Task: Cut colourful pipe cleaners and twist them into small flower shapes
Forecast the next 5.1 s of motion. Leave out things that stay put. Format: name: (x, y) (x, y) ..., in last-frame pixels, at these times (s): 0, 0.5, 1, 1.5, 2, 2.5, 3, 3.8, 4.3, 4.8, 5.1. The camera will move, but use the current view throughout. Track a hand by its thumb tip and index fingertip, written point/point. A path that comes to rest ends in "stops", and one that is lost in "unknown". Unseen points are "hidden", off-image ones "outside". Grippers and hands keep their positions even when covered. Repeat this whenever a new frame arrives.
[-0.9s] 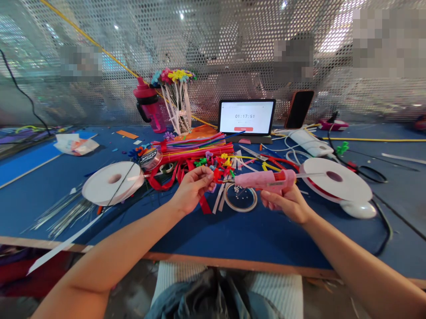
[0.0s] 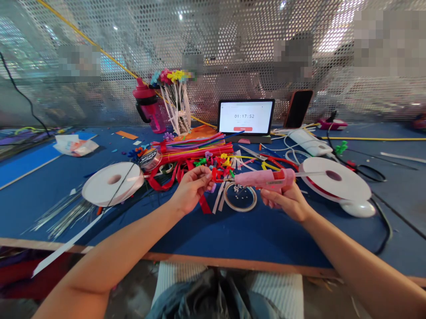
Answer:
pink hot glue gun: (268, 180) (271, 178) (268, 181) (266, 183) (266, 183) (266, 184) (276, 182) (287, 179) (282, 181) stops
small red flower piece: (215, 175) (213, 174) (217, 177) (218, 178) (219, 177) (217, 175) (207, 167) (200, 162) (191, 152) (180, 143) (167, 136)
left hand: (213, 176)/(210, 174) (212, 175)/(208, 173) (216, 178)/(212, 177) (217, 178)/(213, 178) (218, 178)/(214, 178) (215, 177)/(212, 176) (207, 170)/(203, 169) (200, 164)/(196, 162) (190, 156)/(187, 155) (178, 149)/(175, 147) (164, 139)/(158, 139)

